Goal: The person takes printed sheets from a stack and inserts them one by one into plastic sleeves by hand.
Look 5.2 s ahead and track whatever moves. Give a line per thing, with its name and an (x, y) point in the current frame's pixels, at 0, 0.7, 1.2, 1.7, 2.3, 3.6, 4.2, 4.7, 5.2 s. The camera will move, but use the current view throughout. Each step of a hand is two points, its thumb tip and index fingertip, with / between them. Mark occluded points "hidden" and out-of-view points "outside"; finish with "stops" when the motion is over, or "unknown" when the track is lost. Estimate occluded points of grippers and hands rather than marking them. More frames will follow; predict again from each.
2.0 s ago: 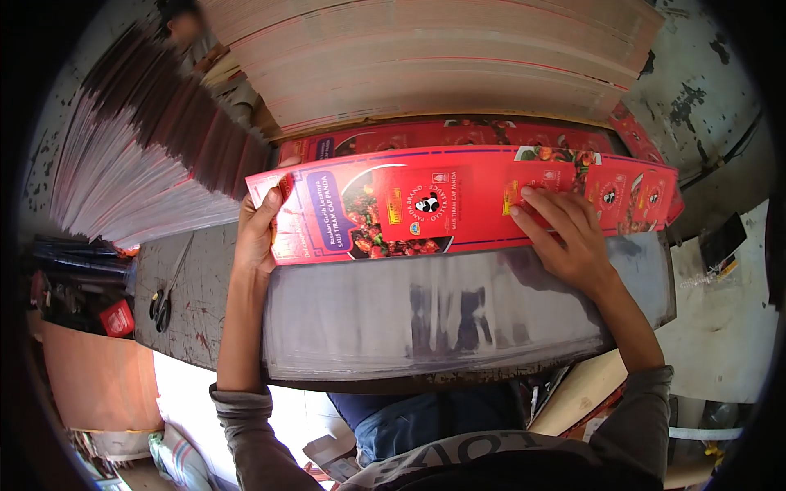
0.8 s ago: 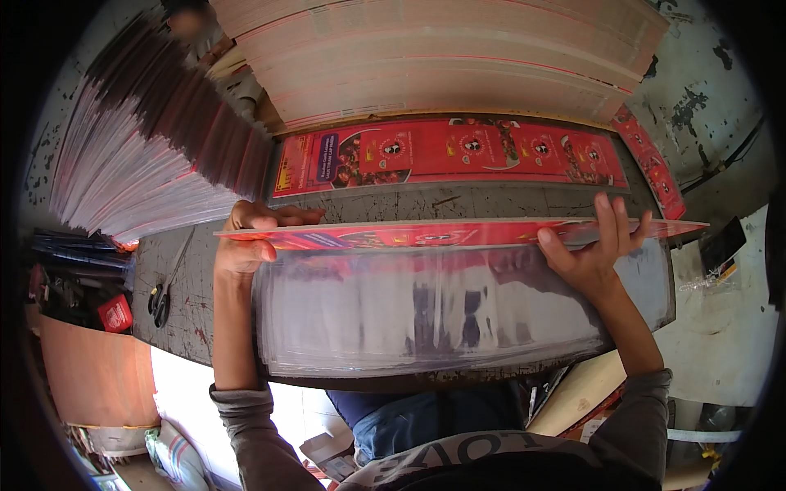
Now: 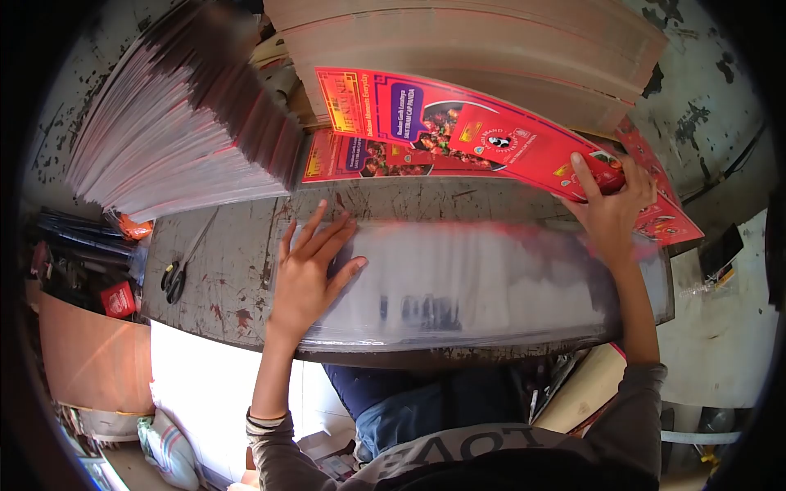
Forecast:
red printed sheet: (536, 150) (425, 65) (409, 116) (345, 173) (507, 193) (511, 201) (510, 204) (504, 222) (504, 241)
clear plastic sleeve: (473, 282) (485, 288) (501, 285) (497, 300) (464, 285) (467, 282) (466, 283) (467, 282) (492, 282)
left hand: (359, 261)/(346, 222) (347, 270)/(355, 262) (348, 281)/(356, 276) (348, 277)/(349, 272) (322, 239)/(314, 236) (303, 228)/(300, 218) (303, 228)/(301, 223) (303, 230)/(300, 221) (356, 219)/(337, 186)
right hand: (568, 192)/(570, 154) (471, 141)/(457, 38) (467, 200)/(446, 85) (422, 249)/(381, 145) (533, 205)/(544, 163) (540, 214)/(552, 167) (538, 216)/(549, 170) (536, 229)/(542, 182) (561, 221)/(560, 179)

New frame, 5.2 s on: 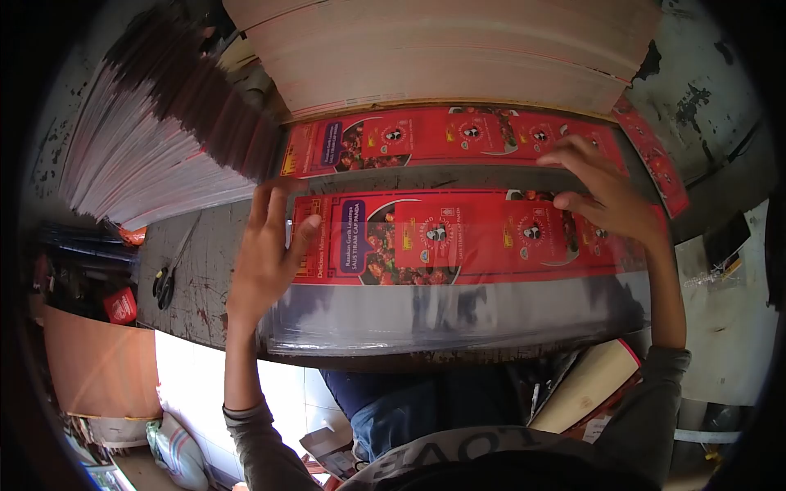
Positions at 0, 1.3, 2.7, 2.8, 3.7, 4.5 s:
red printed sheet: (484, 236) (483, 237) (484, 259) (484, 261) (485, 274) (486, 276)
left hand: (322, 219)/(302, 184) (336, 249)/(325, 192) (338, 258)/(327, 207) (339, 256)/(326, 207) (339, 250)/(318, 221) (336, 245)/(311, 225)
right hand: (551, 210)/(549, 164) (614, 231)/(629, 197) (619, 228)/(637, 218) (617, 229)/(636, 221) (612, 231)/(639, 229) (637, 244)/(655, 237)

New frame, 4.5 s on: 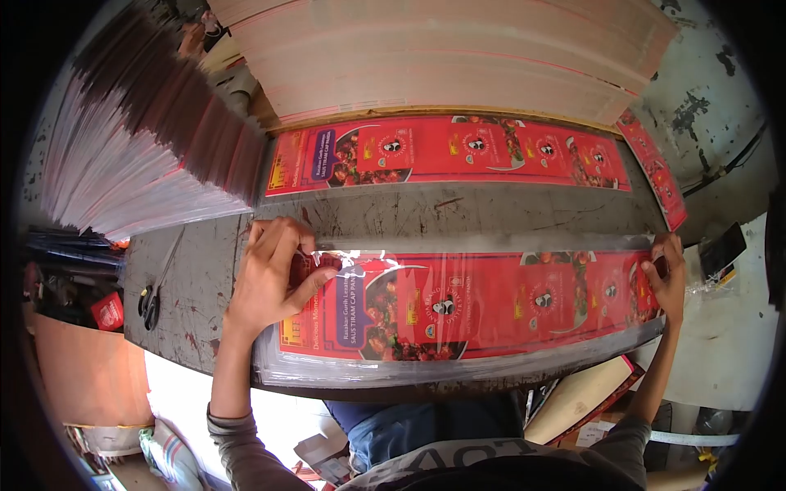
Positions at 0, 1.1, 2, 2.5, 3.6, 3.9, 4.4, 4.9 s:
red printed sheet: (494, 304) (509, 342) (430, 144) (429, 147) (462, 103) (459, 117) (456, 115) (449, 114)
clear plastic sleeve: (486, 302) (504, 342) (430, 144) (429, 147) (462, 103) (459, 117) (456, 115) (449, 114)
bundle of sleeved red sheets: (432, 150) (432, 150) (432, 150) (430, 152) (466, 103) (463, 117) (461, 114) (453, 113)
left hand: (332, 272)/(305, 251) (249, 320)/(229, 297) (292, 166)/(277, 137) (301, 170)/(288, 144) (255, 119)/(251, 107) (262, 119)/(261, 105) (264, 123)/(263, 112) (259, 119)/(259, 108)
right hand: (641, 264)/(658, 256) (701, 286)/(706, 292) (600, 113)/(612, 113) (616, 117)/(612, 124) (673, 108)/(653, 106) (666, 115)/(645, 116) (651, 120)/(644, 116) (641, 124)/(638, 111)

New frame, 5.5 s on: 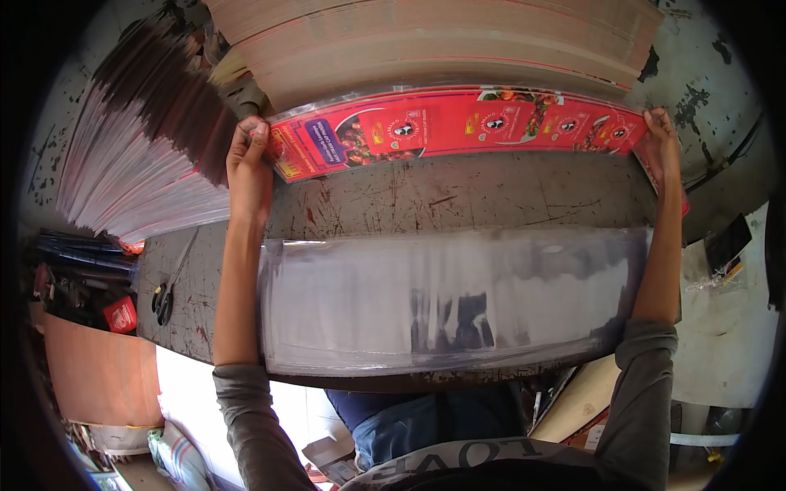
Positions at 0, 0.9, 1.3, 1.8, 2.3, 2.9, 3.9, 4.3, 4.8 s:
red printed sheet: (450, 122) (445, 121) (445, 125) (445, 122) (446, 121) (444, 151) (424, 152) stops
clear plastic sleeve: (450, 122) (445, 121) (445, 125) (445, 122) (446, 121) (444, 151) (424, 152) stops
bundle of sleeved red sheets: (450, 120) (446, 120) (445, 123) (444, 121) (446, 119) (444, 151) (424, 153) stops
left hand: (261, 122)/(265, 119) (272, 120)/(267, 104) (305, 117)/(312, 106) (305, 121)/(312, 103) (325, 115)/(324, 113) (323, 124)/(324, 120) (352, 194)/(361, 163) stops
right hand: (647, 114)/(650, 111) (563, 88)/(575, 69) (532, 96)/(539, 93) (530, 90)/(541, 89) (532, 94)/(539, 94) (506, 101)/(517, 104) (505, 101)/(505, 90) (595, 123)/(602, 120) (612, 138)/(612, 135)

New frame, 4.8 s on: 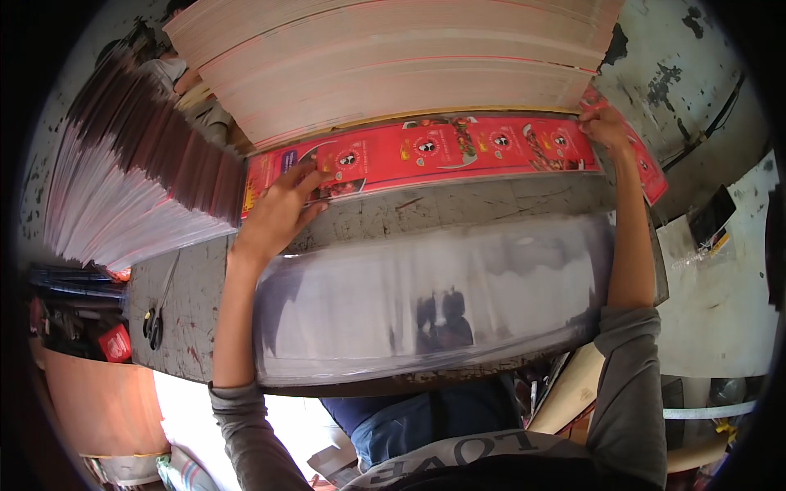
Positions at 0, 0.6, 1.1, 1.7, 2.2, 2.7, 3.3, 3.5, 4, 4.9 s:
red printed sheet: hidden hidden outside (464, 288) (447, 312) (437, 306) (435, 320) (432, 298) (440, 294) (433, 269)
left hand: (323, 207)/(324, 176) (318, 204)/(310, 174) (298, 189)/(297, 184) (224, 308)/(234, 263) (211, 308)/(260, 279) (246, 316)/(252, 289) (197, 352)/(195, 330) (206, 323)/(213, 319) (217, 319)/(225, 318) (203, 309)/(231, 290)
right hand: (581, 122)/(581, 120) outside outside (543, 298)/(530, 284) (515, 343)/(501, 284) (492, 357)/(506, 274) (677, 233)/(684, 224) (686, 241)/(670, 233) (684, 242)/(670, 230) (675, 224)/(658, 223)

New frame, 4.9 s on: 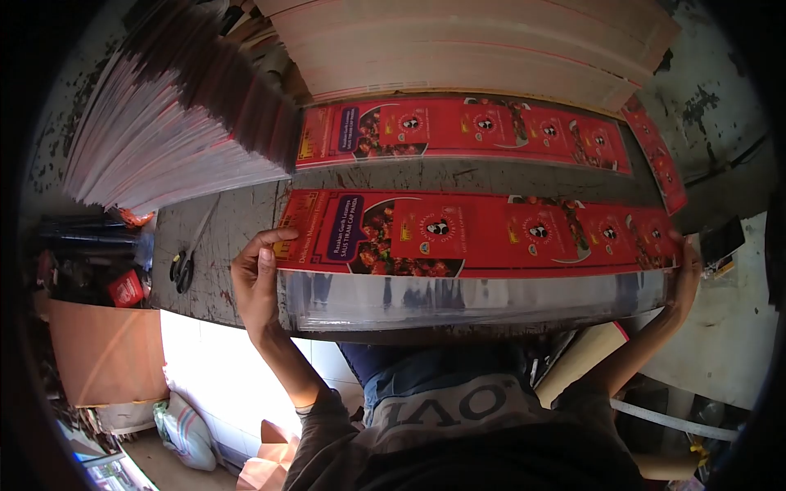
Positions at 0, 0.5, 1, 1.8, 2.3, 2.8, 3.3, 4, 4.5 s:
red printed sheet: (489, 234) (499, 189) (514, 172) (467, 132) (447, 139) (427, 150) (342, 155) (402, 190) (504, 189)
clear plastic sleeve: (473, 292) (473, 292) (473, 292) (473, 292) (478, 265) (473, 262) (481, 264) (478, 276) (456, 263)
left hand: (266, 250)/(291, 233) (275, 202)/(260, 172) (346, 240)/(307, 193) (353, 237)/(356, 210) (353, 238)/(362, 216) (344, 240)/(360, 220) (350, 250)/(348, 241) (332, 260)/(329, 252) (323, 222)/(300, 184)
right hand: (688, 239)/(673, 234) (673, 217)/(691, 192) (587, 173)/(602, 156) (556, 139)/(585, 127) (538, 139)/(564, 126) (516, 144)/(543, 127) (446, 140)/(473, 118) (496, 184)/(519, 168) (570, 190)/(586, 186)

